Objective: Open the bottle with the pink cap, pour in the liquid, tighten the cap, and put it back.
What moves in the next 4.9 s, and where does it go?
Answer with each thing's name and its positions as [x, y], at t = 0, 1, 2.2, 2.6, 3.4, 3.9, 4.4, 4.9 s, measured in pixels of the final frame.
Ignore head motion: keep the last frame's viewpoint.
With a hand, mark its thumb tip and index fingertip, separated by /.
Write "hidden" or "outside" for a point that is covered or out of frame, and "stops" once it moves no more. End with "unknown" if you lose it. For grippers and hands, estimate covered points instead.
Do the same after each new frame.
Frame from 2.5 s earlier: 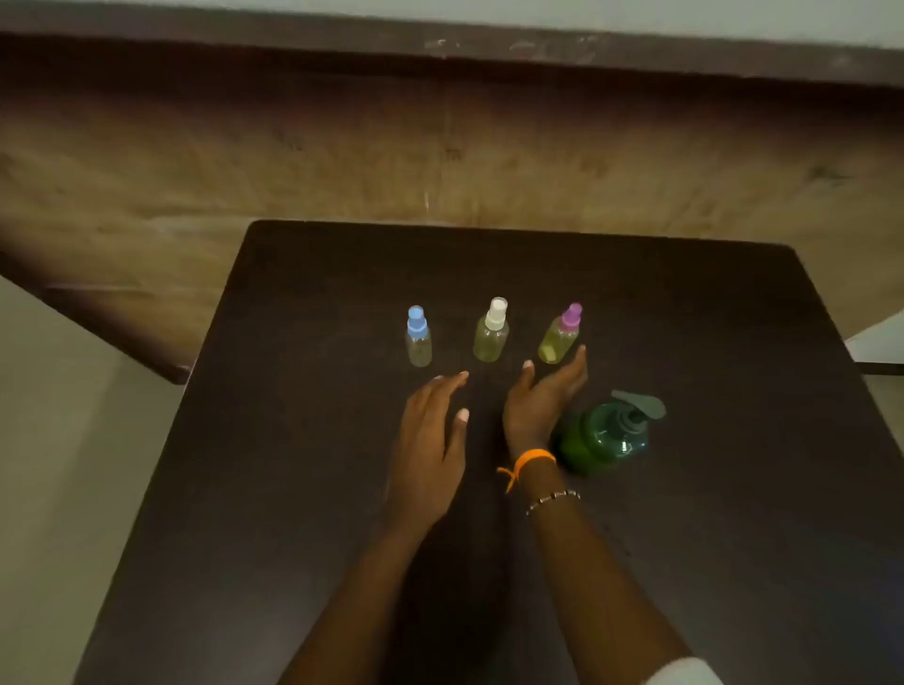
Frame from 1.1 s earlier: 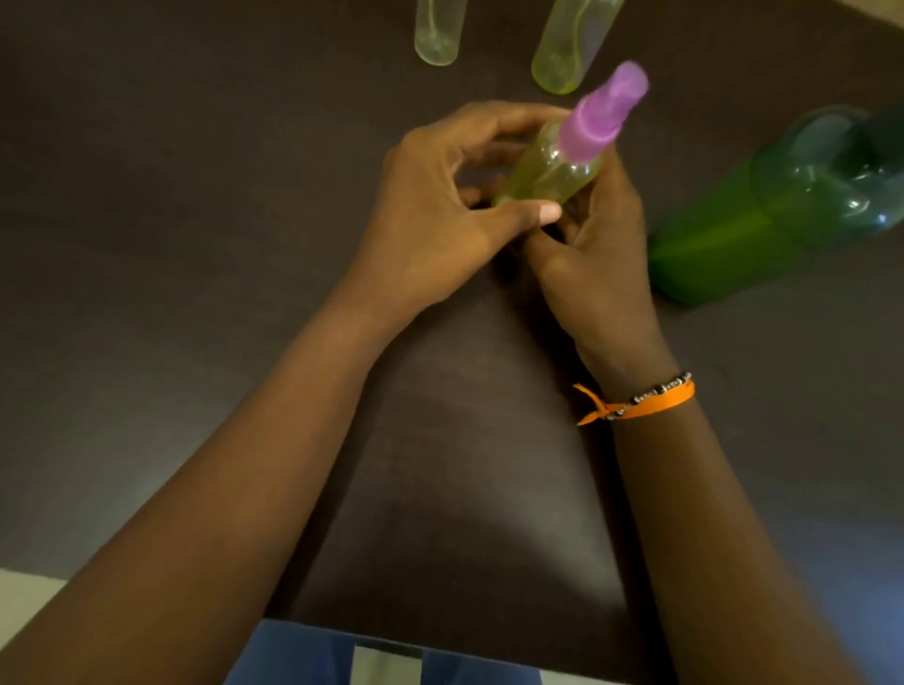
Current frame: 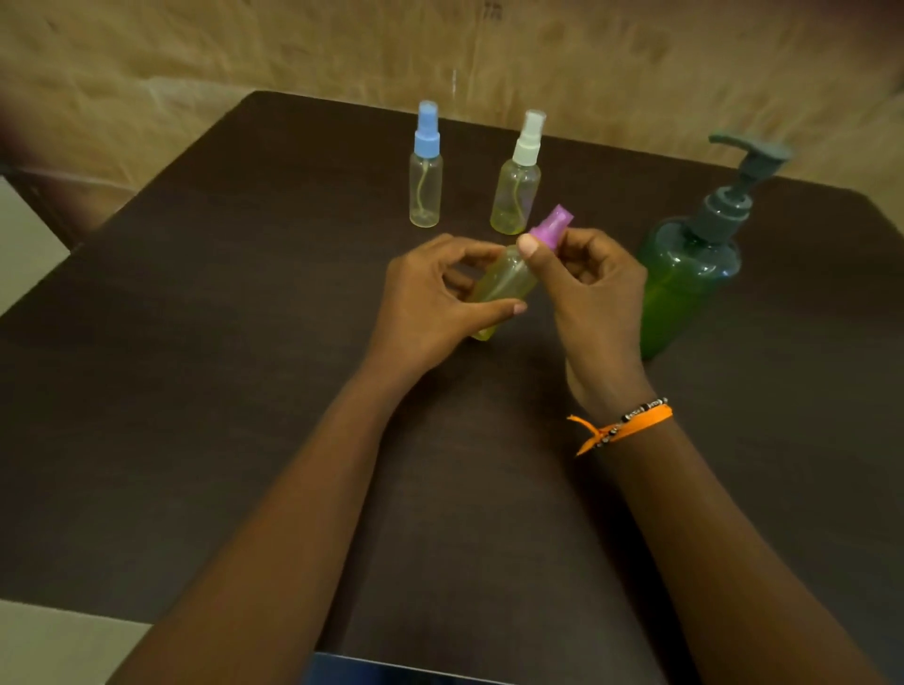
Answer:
small clear yellowish bottle: [501, 287] [483, 271] [512, 240] [527, 252] [561, 267] [567, 258] [574, 231] [568, 224]
pink spray cap with tube: [551, 229] [559, 226] [837, 288] [702, 324] [696, 352] [705, 347] hidden hidden
green pump bottle: [684, 280] [684, 280] [684, 280] [684, 280] [684, 280] [684, 280] [663, 295] [635, 334]
left hand: [527, 307]/[510, 244] [495, 266]/[497, 260] [519, 254]/[525, 230] [538, 267]/[535, 239] [569, 272]/[564, 251] [568, 257]/[573, 245] [574, 235]/[576, 213] [563, 232]/[566, 202]
right hand: [520, 243]/[532, 239] [533, 251]/[540, 205] [800, 269]/[812, 242] [684, 320]/[692, 312] [687, 326]/[690, 316] [778, 270]/[769, 254] [624, 257]/[773, 129] [773, 217]/[818, 126]

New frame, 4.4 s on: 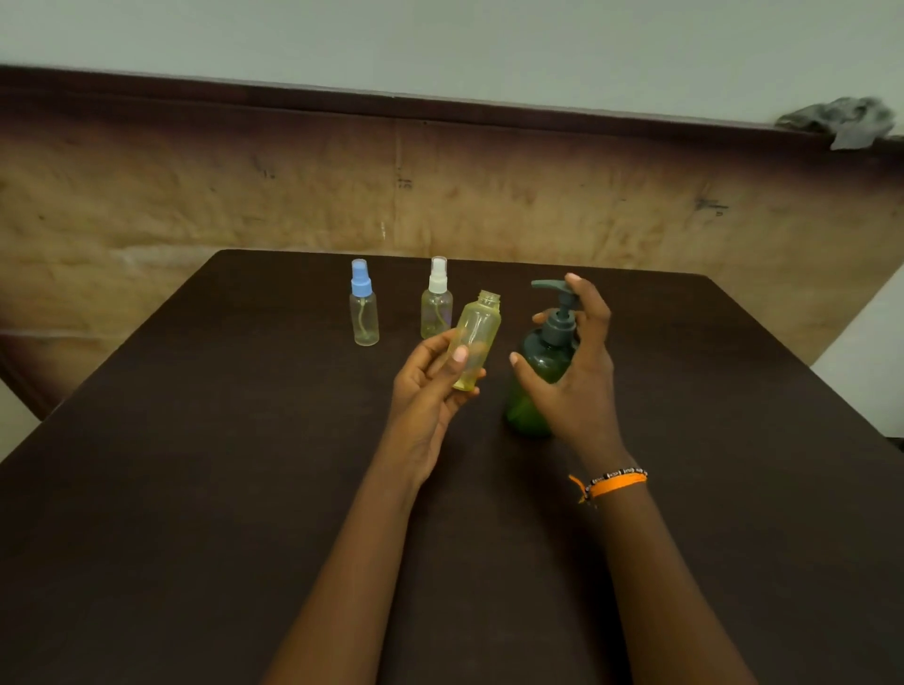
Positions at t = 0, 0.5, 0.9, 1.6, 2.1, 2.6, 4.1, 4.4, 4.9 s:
small clear yellowish bottle: [475, 340] [467, 338] [464, 342] [476, 340] [479, 333] [477, 329] [479, 319] stops
green pump bottle: [538, 381] [517, 414] stops
left hand: [465, 349]/[468, 331] [455, 349]/[458, 326] [462, 352]/[451, 329] [467, 362]/[449, 328] [460, 360]/[449, 312] [452, 355]/[434, 315] [441, 337]/[432, 305] stops
right hand: [509, 357]/[571, 273] [567, 332]/[578, 279] [582, 344]/[564, 303] [573, 335]/[559, 307] [580, 349]/[564, 304] [576, 350]/[562, 305] [573, 334]/[557, 307] [579, 361]/[564, 312] [577, 351]/[564, 313]

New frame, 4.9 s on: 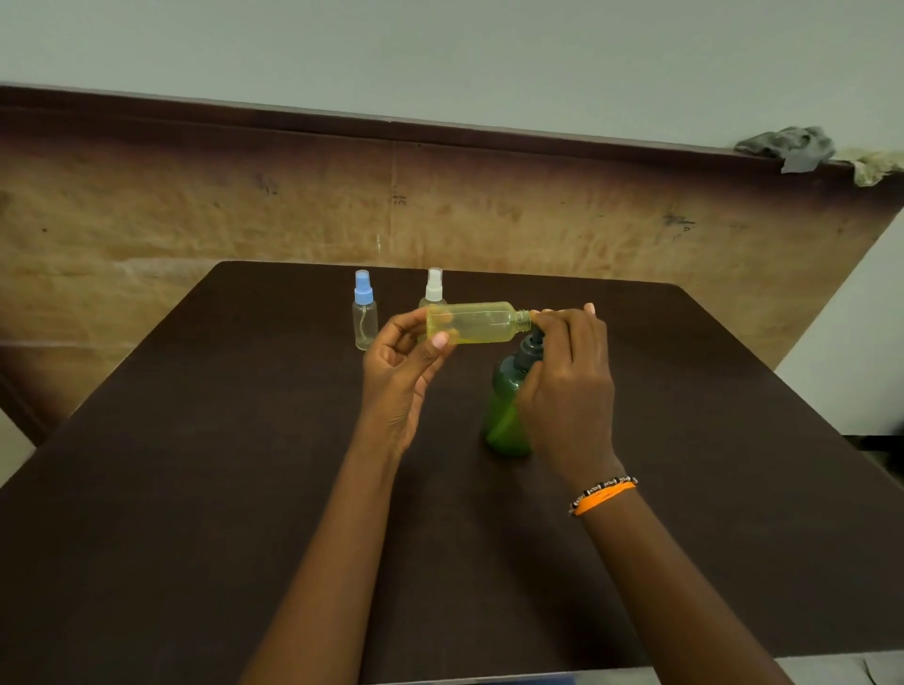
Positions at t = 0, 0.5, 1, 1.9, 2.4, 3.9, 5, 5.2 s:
left hand: [444, 336]/[433, 309] [445, 341]/[437, 317] [446, 348]/[441, 324] stops
right hand: [562, 349]/[550, 316] [565, 348]/[551, 316] [567, 339]/[548, 321] [574, 338]/[550, 317] [570, 332]/[549, 319] [558, 329]/[543, 327] stops

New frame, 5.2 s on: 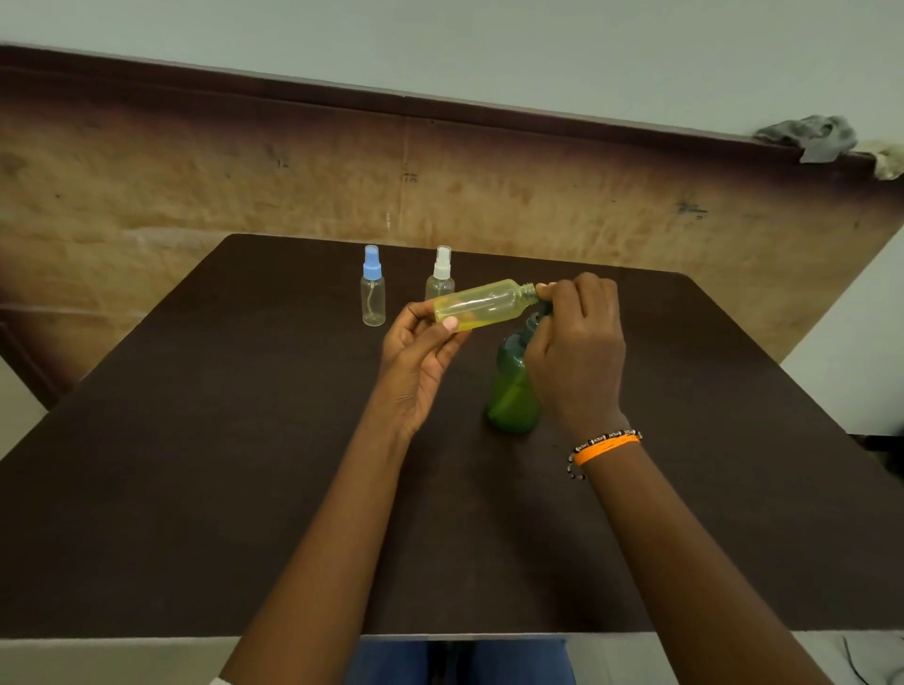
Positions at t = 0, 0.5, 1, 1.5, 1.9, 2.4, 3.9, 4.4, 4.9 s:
right hand: [562, 302]/[548, 297] [557, 316]/[547, 285] [555, 319]/[547, 287] [555, 310]/[544, 297] [555, 306]/[546, 298] [558, 296]/[545, 297] [561, 301]/[546, 299] stops

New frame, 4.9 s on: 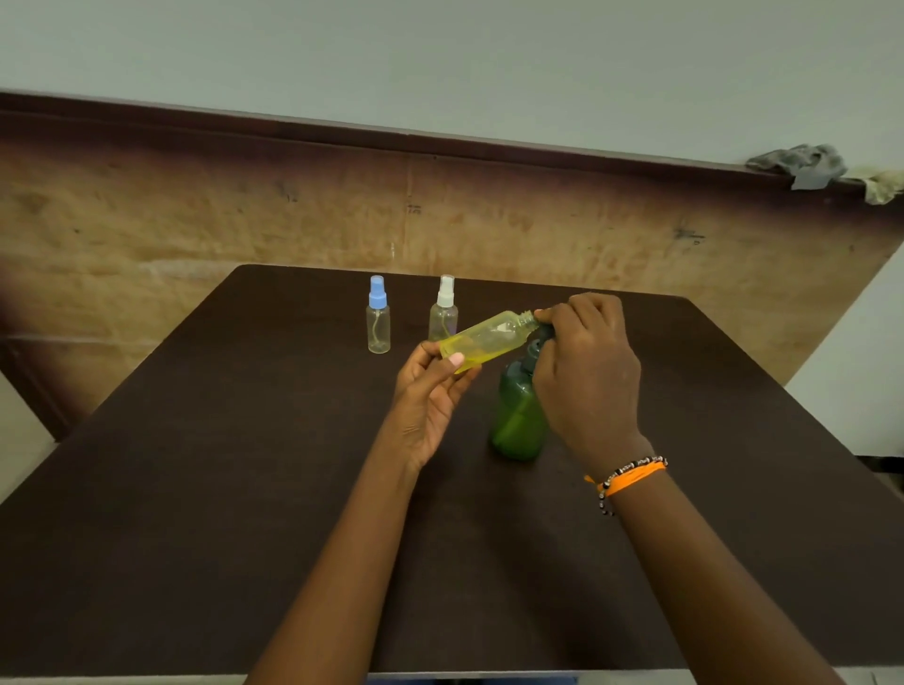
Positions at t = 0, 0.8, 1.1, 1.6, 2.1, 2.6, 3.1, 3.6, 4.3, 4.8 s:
right hand: [560, 334]/[545, 323] [552, 359]/[543, 320] [547, 353]/[542, 321] [559, 358]/[544, 317] [560, 360]/[551, 316] [559, 360]/[547, 318] [564, 348]/[547, 319] [568, 338]/[546, 318] [566, 333]/[548, 322] [562, 329]/[546, 327]

